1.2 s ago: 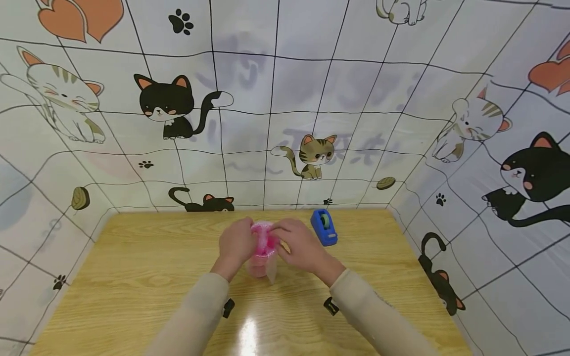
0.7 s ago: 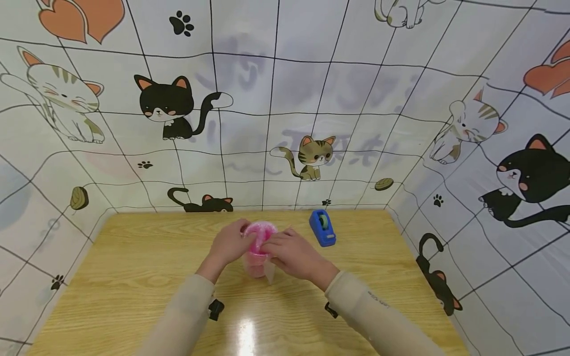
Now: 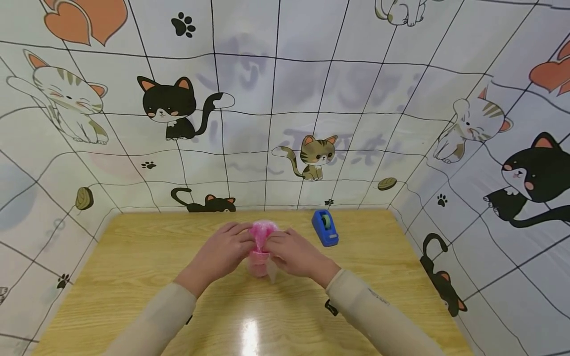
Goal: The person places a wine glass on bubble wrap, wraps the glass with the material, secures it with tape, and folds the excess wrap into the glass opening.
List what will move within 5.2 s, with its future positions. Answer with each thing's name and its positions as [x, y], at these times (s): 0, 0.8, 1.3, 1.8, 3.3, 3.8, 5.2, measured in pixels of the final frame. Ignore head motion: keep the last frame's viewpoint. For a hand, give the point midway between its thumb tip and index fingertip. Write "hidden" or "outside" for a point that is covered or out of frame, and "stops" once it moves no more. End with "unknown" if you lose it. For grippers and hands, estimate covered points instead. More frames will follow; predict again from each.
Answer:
left hand: [258, 252] [262, 256] [256, 251] [256, 247] [265, 247] [270, 252] [266, 242]
right hand: [271, 255] [277, 242] [271, 248] [276, 246] [280, 250] [279, 252] [287, 246]

